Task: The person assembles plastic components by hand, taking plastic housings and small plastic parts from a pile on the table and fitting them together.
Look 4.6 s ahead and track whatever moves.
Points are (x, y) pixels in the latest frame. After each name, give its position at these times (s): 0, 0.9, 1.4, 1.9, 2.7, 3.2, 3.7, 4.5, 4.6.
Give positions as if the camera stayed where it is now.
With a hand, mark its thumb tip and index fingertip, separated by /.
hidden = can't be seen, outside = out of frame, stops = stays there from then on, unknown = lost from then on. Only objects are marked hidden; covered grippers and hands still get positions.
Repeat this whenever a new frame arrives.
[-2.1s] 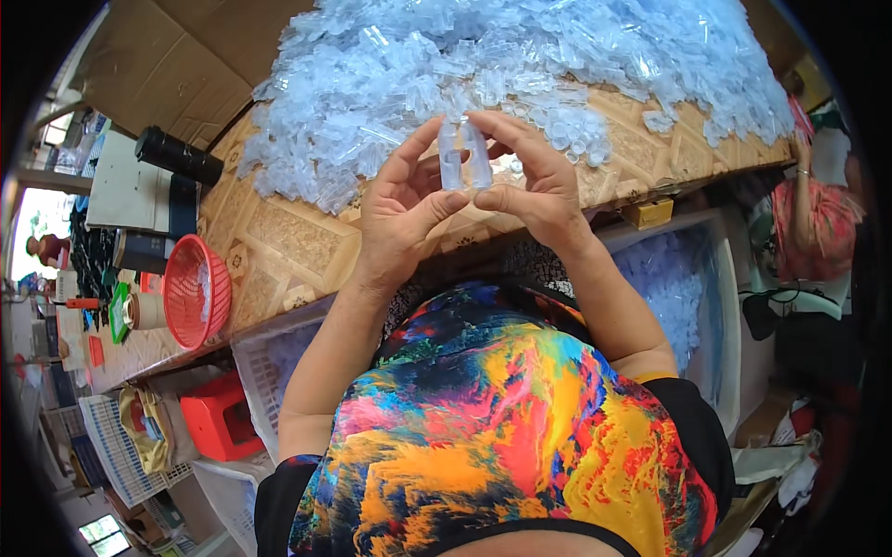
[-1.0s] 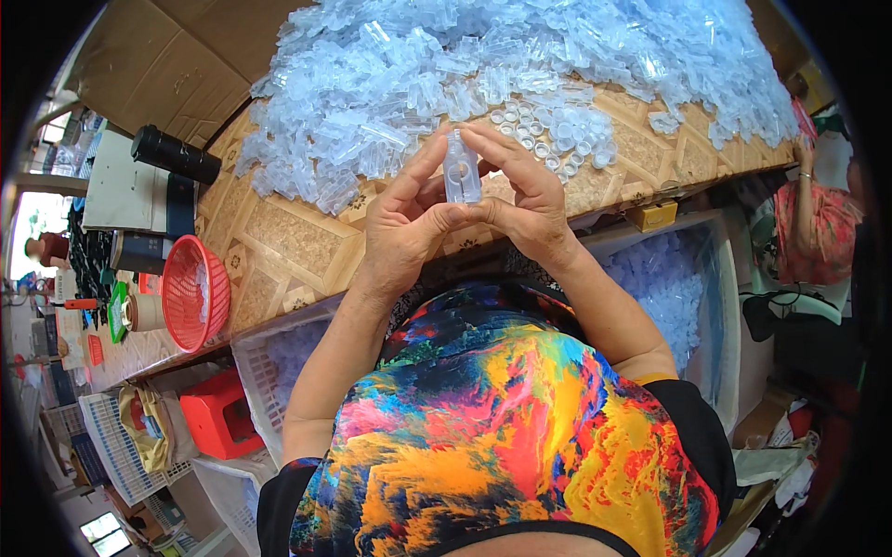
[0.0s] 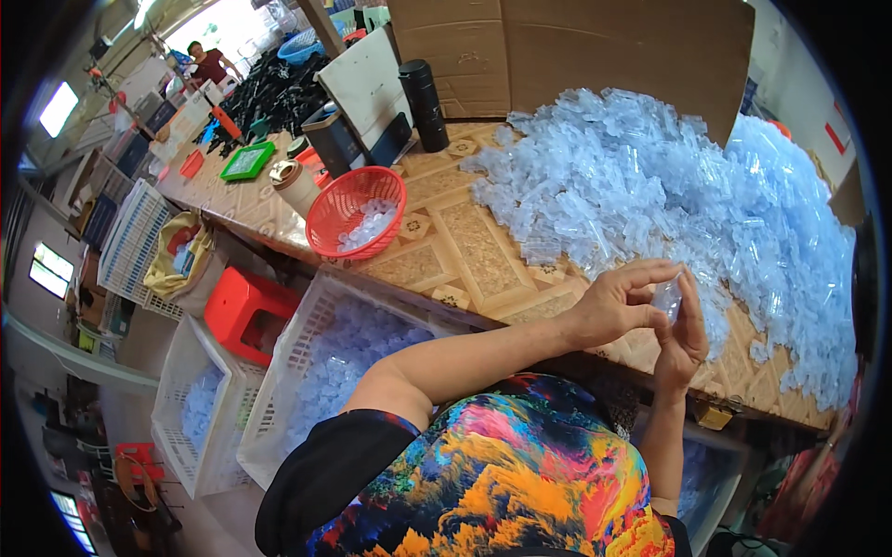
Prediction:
clear plastic two-part housing: (668, 297) (669, 307) (658, 299) (655, 300) (641, 297) (630, 297) (604, 301) (559, 289) (574, 302)
left hand: (658, 322)/(678, 270) (654, 331)/(669, 269) (646, 329)/(657, 264) (639, 329)/(656, 269) (638, 312)/(640, 261) (629, 310)/(634, 275) (605, 298)/(615, 282) (561, 226)/(573, 271) (577, 237)/(585, 282)
right hand: (657, 319)/(680, 280) (653, 329)/(682, 281) (640, 331)/(672, 278) (637, 331)/(667, 282) (624, 320)/(657, 282) (638, 311)/(655, 282) (613, 314)/(617, 291) (661, 323)/(662, 312) (660, 327)/(657, 319)

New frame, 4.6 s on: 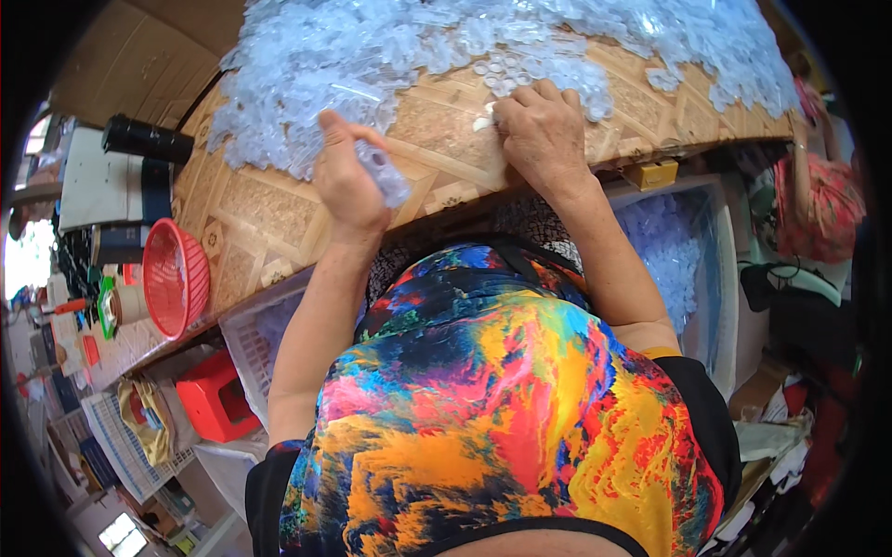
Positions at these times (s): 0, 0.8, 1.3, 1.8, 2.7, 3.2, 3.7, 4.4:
clear plastic two-part housing: (382, 174) (413, 183) (405, 206) (398, 238) hidden hidden (279, 264) (279, 264)
clear plastic housing half: hidden hidden hidden hidden hidden (391, 95) (412, 138) (414, 136)
left hand: (316, 118)/(374, 146) (361, 114)/(410, 153) (381, 131)/(399, 166) (379, 165)/(392, 197) (304, 199)/(297, 214) (326, 133)/(334, 133) (422, 156)/(401, 124) (434, 156)/(397, 117)
right hand: (515, 120)/(504, 114) (414, 159)/(414, 158) (405, 193)/(419, 204) (390, 229)/(416, 245) (382, 109)/(374, 84) (398, 95)/(391, 88) (423, 131)/(390, 111) (453, 74)/(443, 57)

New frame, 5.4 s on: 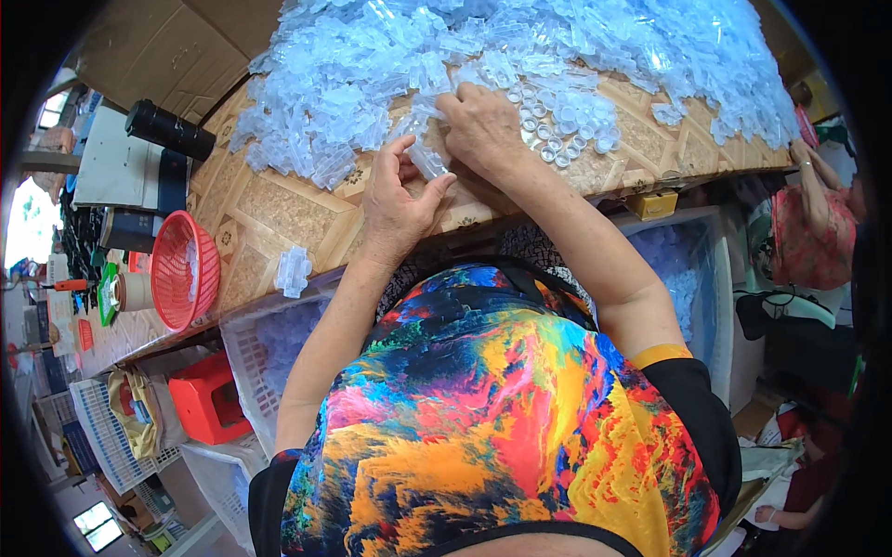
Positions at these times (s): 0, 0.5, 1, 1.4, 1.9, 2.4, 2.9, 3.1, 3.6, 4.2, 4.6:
clear plastic housing half: (426, 159) (422, 160) (429, 170) (425, 170) (429, 169) (434, 173) (441, 178) (395, 160) (412, 160) (421, 165) (412, 167)
clear plastic housing half: hidden (453, 118) (457, 123) (454, 143) (465, 159) (479, 162) (468, 151) (452, 138) hidden hidden hidden
left hand: (451, 180)/(413, 140) (447, 180)/(409, 142) (449, 189)/(417, 145) (445, 186)/(411, 144) (447, 188)/(417, 143) (448, 190)/(423, 144) (454, 193)/(427, 145) (425, 173)/(375, 143) (432, 176)/(389, 138) (441, 185)/(404, 141) (432, 187)/(397, 144)
right hand: (454, 119)/(445, 109) (476, 136)/(469, 123) (482, 141)/(476, 134) (479, 150)/(458, 130) (492, 165)/(471, 144) (491, 177)/(473, 139) (475, 164)/(462, 130) (458, 149)/(448, 125) (441, 138)/(432, 129) (444, 136)/(429, 124) (460, 140)/(458, 123)

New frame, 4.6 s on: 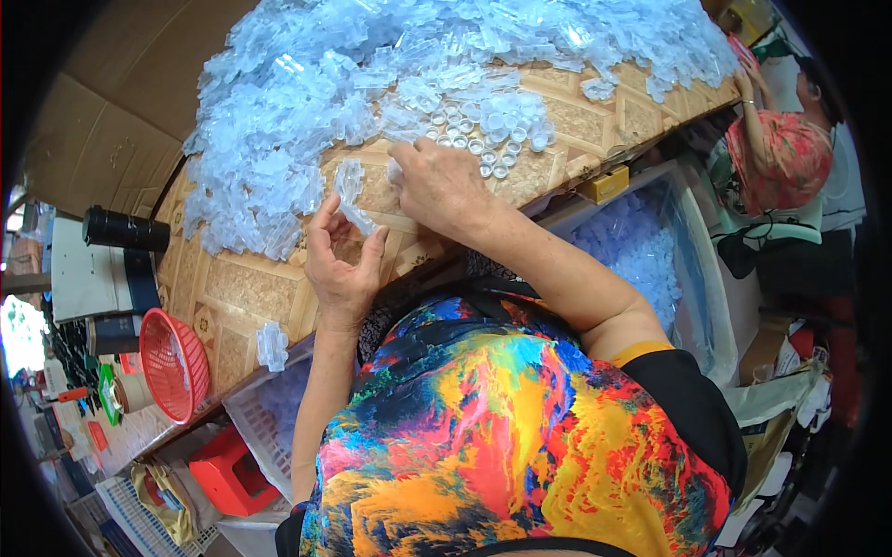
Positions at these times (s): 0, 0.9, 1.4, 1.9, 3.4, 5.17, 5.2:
clear plastic housing half: (357, 217) (371, 218) (375, 214) (371, 214) (369, 215) (380, 214) (378, 213)
clear plastic housing half: hidden (502, 72) (410, 173) (402, 209) (395, 212) stops
left hand: (381, 231)/(337, 198) (392, 233)/(352, 196) (397, 228)/(354, 192) (397, 229)/(353, 192) (391, 231)/(351, 195) (404, 231)/(360, 195) (403, 231)/(360, 196)
right hand: (397, 177)/(392, 160) (509, 76)/(508, 67) (428, 161)/(427, 158) (425, 213)/(390, 187) (551, 72)/(560, 65) (368, 100)/(367, 86) (381, 94)/(380, 80)

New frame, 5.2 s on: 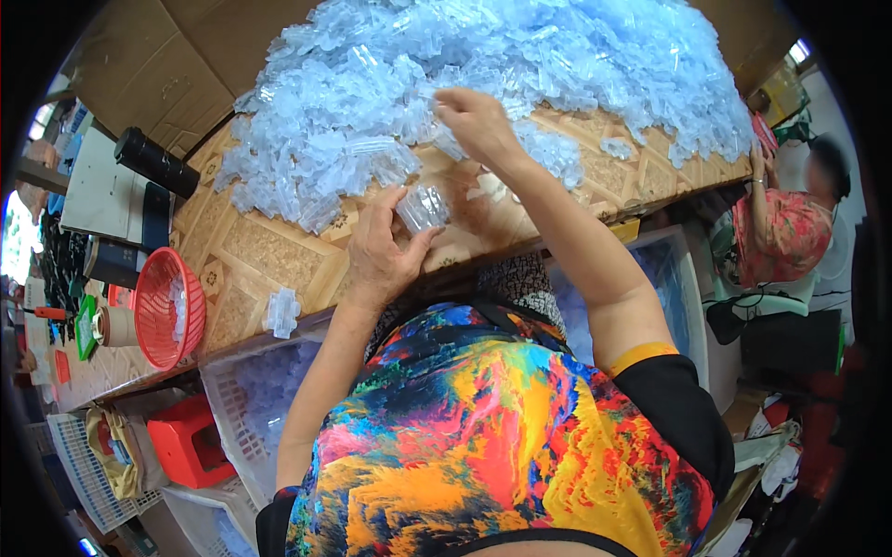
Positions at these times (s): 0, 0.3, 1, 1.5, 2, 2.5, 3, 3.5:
clear plastic housing half: hidden hidden (465, 54) (453, 113) (438, 192) (445, 187) (421, 170) (421, 170)
right hand: (439, 106)/(440, 93) (481, 83)/(480, 69) (463, 62)/(468, 50) (433, 175)/(439, 172) (461, 198)/(424, 167) (465, 194)/(437, 167) (429, 158)/(421, 136) (484, 126)/(481, 119)

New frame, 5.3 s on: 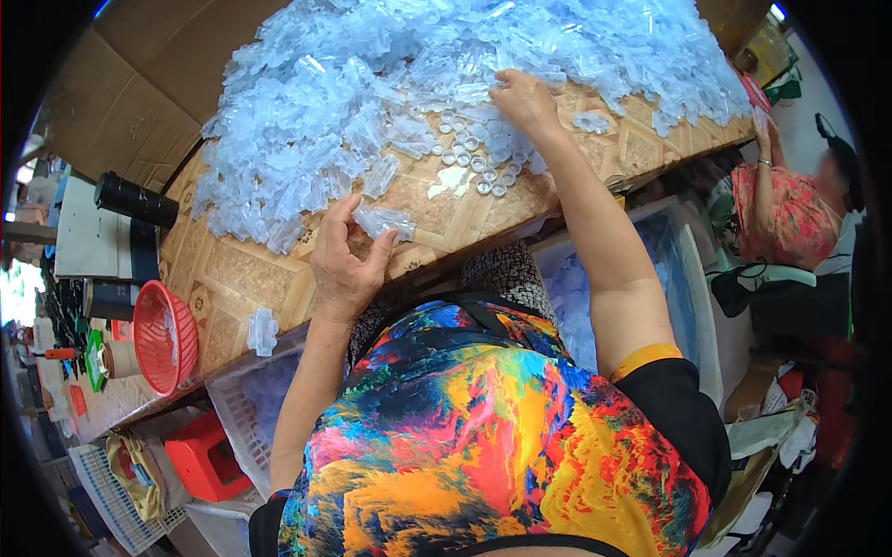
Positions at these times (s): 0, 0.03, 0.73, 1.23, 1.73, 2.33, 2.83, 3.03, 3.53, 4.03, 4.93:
clear plastic housing half: (371, 220) (370, 220) (373, 219) (375, 221) (379, 223) (381, 225) (362, 213) (364, 216) (366, 217) (367, 219) (352, 212)
left hand: (388, 234)/(355, 200) (388, 235)/(355, 200) (395, 233)/(359, 197) (395, 236)/(360, 200) (397, 236)/(361, 200) (400, 239)/(365, 200) (386, 226)/(339, 195) (386, 230)/(342, 199) (384, 228)/(345, 197) (388, 233)/(349, 202) (379, 224)/(330, 197)
right hand: (495, 90)/(495, 78) (493, 89)/(493, 76) (430, 145)/(430, 140) (379, 108)/(376, 101) (394, 82)/(383, 66) (377, 54)/(368, 45) (379, 117)/(370, 105) (375, 140)/(366, 129) (368, 84)/(363, 74) (352, 87)/(357, 86) (368, 106)/(376, 100)

